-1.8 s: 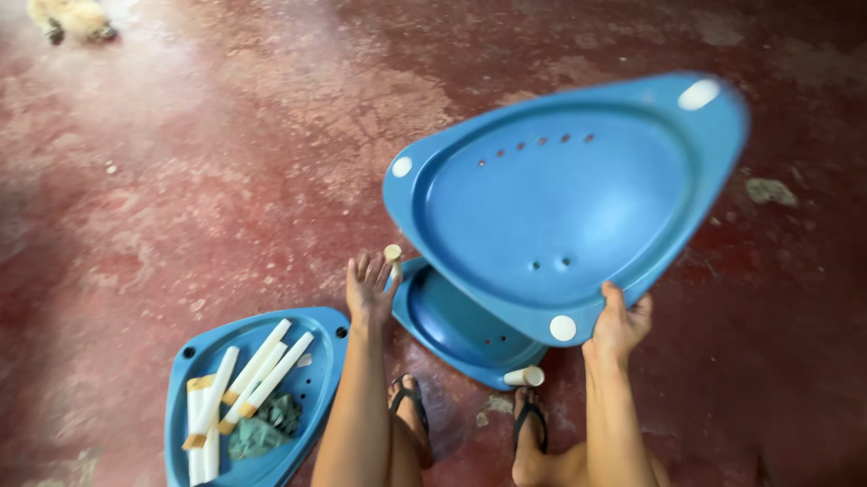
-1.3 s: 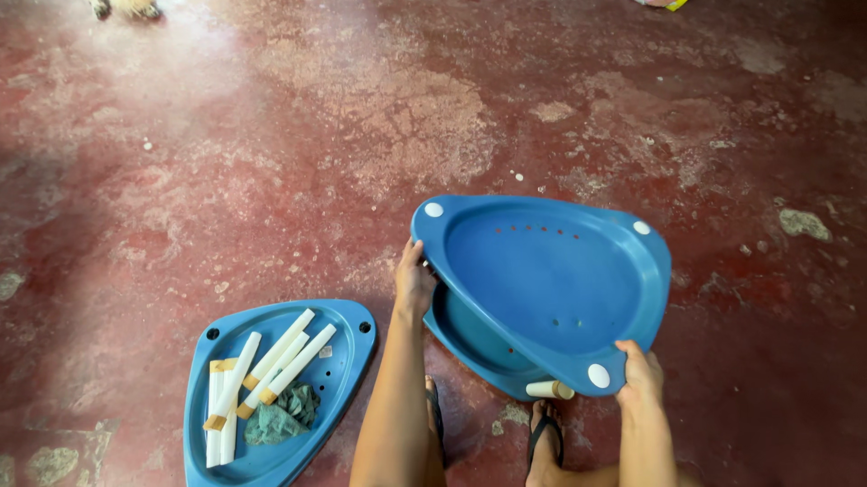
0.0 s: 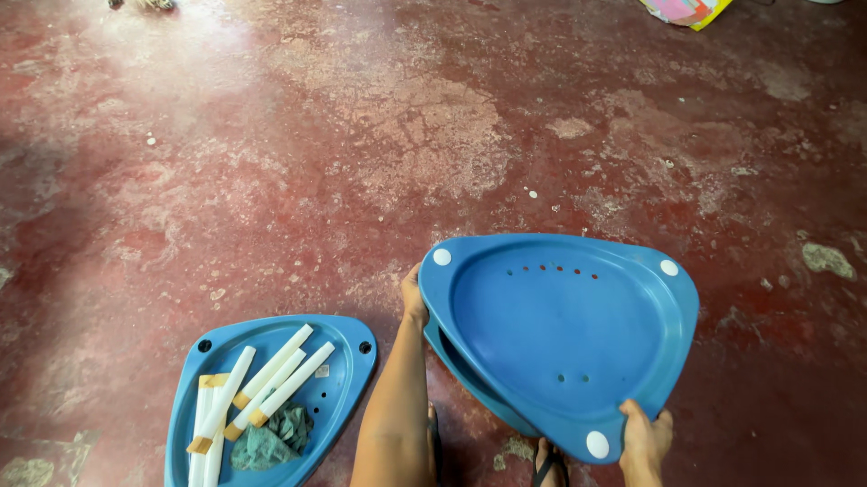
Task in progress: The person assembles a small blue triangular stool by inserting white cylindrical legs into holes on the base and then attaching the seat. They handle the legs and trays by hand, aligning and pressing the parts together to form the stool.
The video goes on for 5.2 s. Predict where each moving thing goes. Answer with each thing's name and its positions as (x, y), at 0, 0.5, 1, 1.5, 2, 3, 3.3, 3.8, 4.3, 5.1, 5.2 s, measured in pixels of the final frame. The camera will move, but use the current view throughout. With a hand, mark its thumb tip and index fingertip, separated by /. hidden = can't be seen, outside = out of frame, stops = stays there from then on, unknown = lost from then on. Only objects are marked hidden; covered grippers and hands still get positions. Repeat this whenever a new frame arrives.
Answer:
blue triangular tray with white caps: (561, 331) (560, 331) (567, 328) (569, 321) (562, 328) (561, 334) (550, 328) (544, 325) (549, 319) stops
left hand: (434, 269)/(438, 261) (433, 275)/(435, 264) (429, 272)/(441, 262) (433, 268)/(443, 263) (429, 274)/(437, 263) (429, 293)/(419, 281) (520, 405)/(505, 382) (578, 446)/(561, 422) (572, 441)/(557, 425) (554, 439)/(551, 424) (551, 434)/(549, 421)
right hand: (625, 405)/(645, 402) (605, 402)/(677, 407) (428, 319)/(438, 245) (427, 305)/(424, 262) (434, 345)/(447, 272) (508, 362)/(497, 292) (610, 486)/(571, 404) (581, 464)/(566, 415) (585, 456)/(570, 410) (547, 456)/(548, 396) (536, 448)/(532, 396)

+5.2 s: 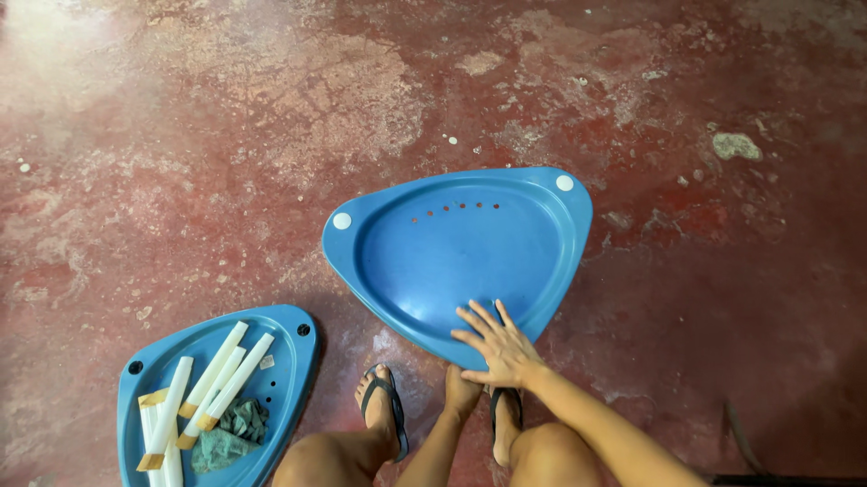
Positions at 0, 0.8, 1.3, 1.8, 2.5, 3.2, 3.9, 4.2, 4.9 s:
blue triangular tray with white caps: (463, 257) (472, 241) (463, 231) (475, 234) (460, 236) (463, 234) (461, 230) (457, 228) (484, 233)
blue triangular tray with white legs: hidden hidden (458, 320) (423, 303) hidden hidden hidden hidden (449, 319)
left hand: (484, 363)/(483, 351) (430, 329)/(430, 315) (388, 290)/(382, 279) (470, 342)/(459, 310) (535, 355)/(532, 332) (531, 352)/(527, 334) (530, 349)/(527, 335) (528, 351)/(525, 338) (376, 264)/(360, 234)
right hand: (463, 379)/(454, 334) (559, 268)/(595, 234) (572, 266)/(590, 263) (555, 290)/(573, 301) (537, 292)/(541, 302) (538, 297)/(568, 296) (537, 292)/(551, 295) (548, 281)/(564, 291) (582, 309)/(572, 307)

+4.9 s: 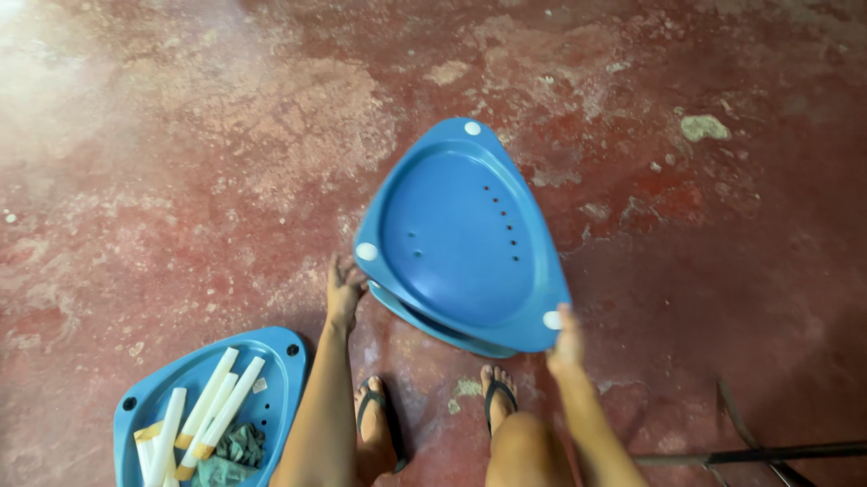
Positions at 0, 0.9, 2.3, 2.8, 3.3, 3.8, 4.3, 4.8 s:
blue triangular tray with white caps: (461, 241) (509, 211) (524, 248) (526, 246) (524, 247) (474, 234) (460, 217) (529, 205)
blue triangular tray with white legs: (433, 329) (476, 303) (453, 318) (444, 310) (455, 315) (460, 342) (460, 331) (520, 331)
left hand: (358, 282)/(340, 255) (405, 244)/(393, 211) (496, 292)/(485, 278) (490, 285)/(496, 283) (481, 280)/(495, 282) (406, 270)/(387, 253) (358, 273)/(349, 264) (450, 255)/(453, 262)
right hand: (565, 305)/(556, 304) (662, 259)/(634, 240) (518, 268)/(501, 245) (480, 303)/(505, 254) (483, 293)/(511, 249) (523, 262)/(524, 244) (558, 227)/(549, 212) (549, 230)/(566, 195)

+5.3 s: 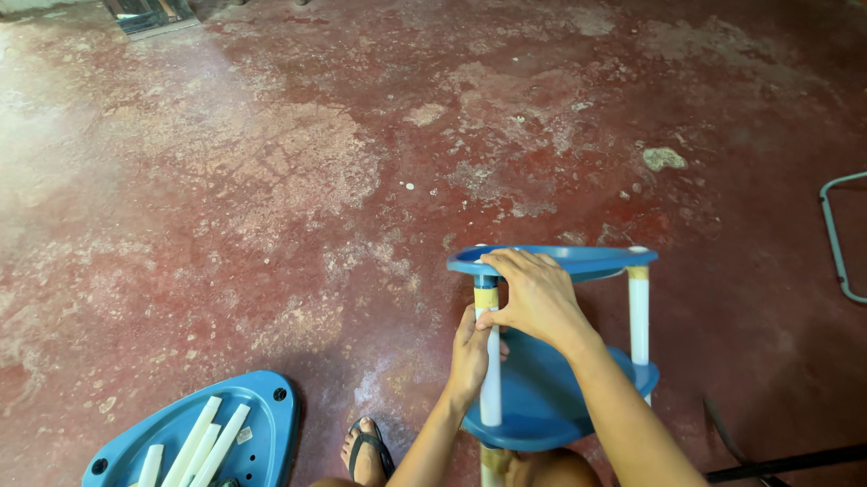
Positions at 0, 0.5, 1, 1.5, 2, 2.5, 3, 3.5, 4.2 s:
blue triangular tray with white caps: (555, 261) (541, 263) (548, 267) (455, 253) (445, 260) (526, 240) (506, 260) (495, 284) (450, 283)
blue triangular tray with white legs: (549, 392) (542, 401) (539, 402) (425, 357) (420, 365) (487, 345) (467, 359) hidden hidden
left hand: (487, 313)/(497, 311) (481, 318)/(495, 320) (484, 314)/(498, 313) (520, 322)/(501, 293) (512, 316)/(492, 287) (456, 328)/(452, 308) (420, 310)/(409, 313) (382, 270)/(378, 283) (372, 278)/(329, 290)
right hand: (480, 326)/(485, 256) (485, 335)/(477, 279) (488, 334)/(480, 277) (534, 280)/(524, 268) (523, 282)/(514, 268) (465, 320)/(455, 308) (574, 258)/(608, 249) (561, 331)/(564, 345) (469, 370)/(466, 381)

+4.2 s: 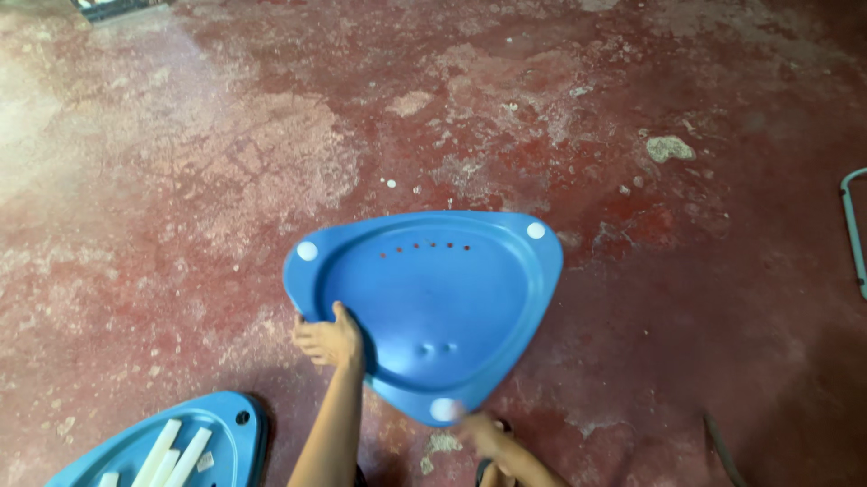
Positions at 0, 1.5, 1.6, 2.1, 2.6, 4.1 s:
blue triangular tray with white caps: (428, 303) (429, 280) (431, 283) (446, 261) stops
blue triangular tray with white legs: hidden (445, 379) (449, 383) (394, 289) stops
crumpled green cloth: outside outside outside outside outside (381, 328)
left hand: (340, 301)/(293, 316) (359, 337)/(318, 324) (354, 344)/(315, 328) (272, 407)/(243, 386) outside (302, 392)/(302, 374)
right hand: (448, 404)/(447, 413) (551, 288)/(555, 302) (549, 288)/(560, 301) (399, 330)/(406, 286) outside (394, 309)/(370, 308)

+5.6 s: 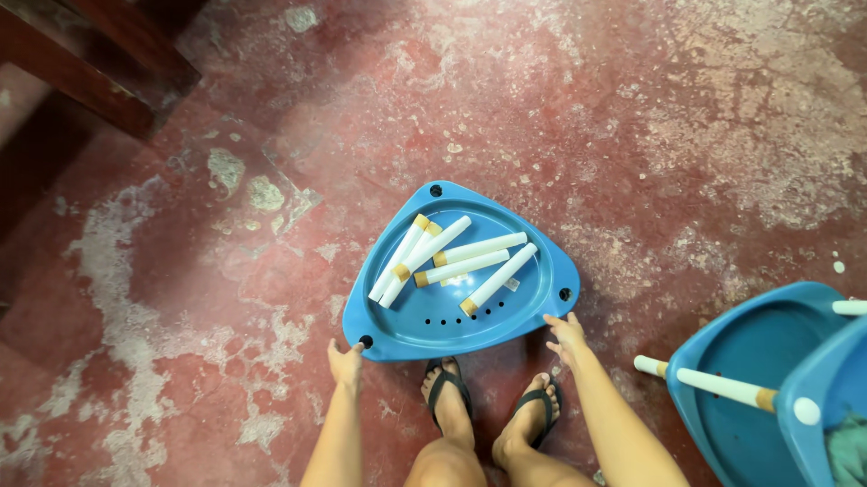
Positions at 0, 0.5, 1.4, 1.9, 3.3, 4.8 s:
blue triangular tray with open corner holes: (461, 277) (462, 283) (456, 273) (457, 270) (503, 289) (500, 293)
white tube leg with taped end: (433, 248) (438, 251) (452, 267) (367, 249) (375, 256) (379, 266)
pair of white tube legs: (402, 261) (414, 250) (422, 279) (373, 266) (369, 277) (396, 261)
white tube leg with taped end: (481, 249) (481, 249) (490, 266) (494, 282) (527, 279) (526, 250)
white tube leg with taped end: (462, 268) (462, 268) (471, 296) (470, 303) (510, 297) (510, 295)
white tube leg with taped end: (499, 280) (499, 280) (502, 291) (504, 309) (532, 311) (534, 312)
left hand: (362, 336)/(328, 332) (416, 288)/(401, 248) (419, 304)/(409, 286) (373, 299)/(357, 273) (378, 302)/(362, 279) (394, 307)/(386, 293)
right hand: (542, 313)/(570, 308) (545, 319)/(589, 307) (497, 299)/(474, 262) (487, 312)/(483, 277) (512, 317)/(517, 278) (556, 336)/(586, 357)

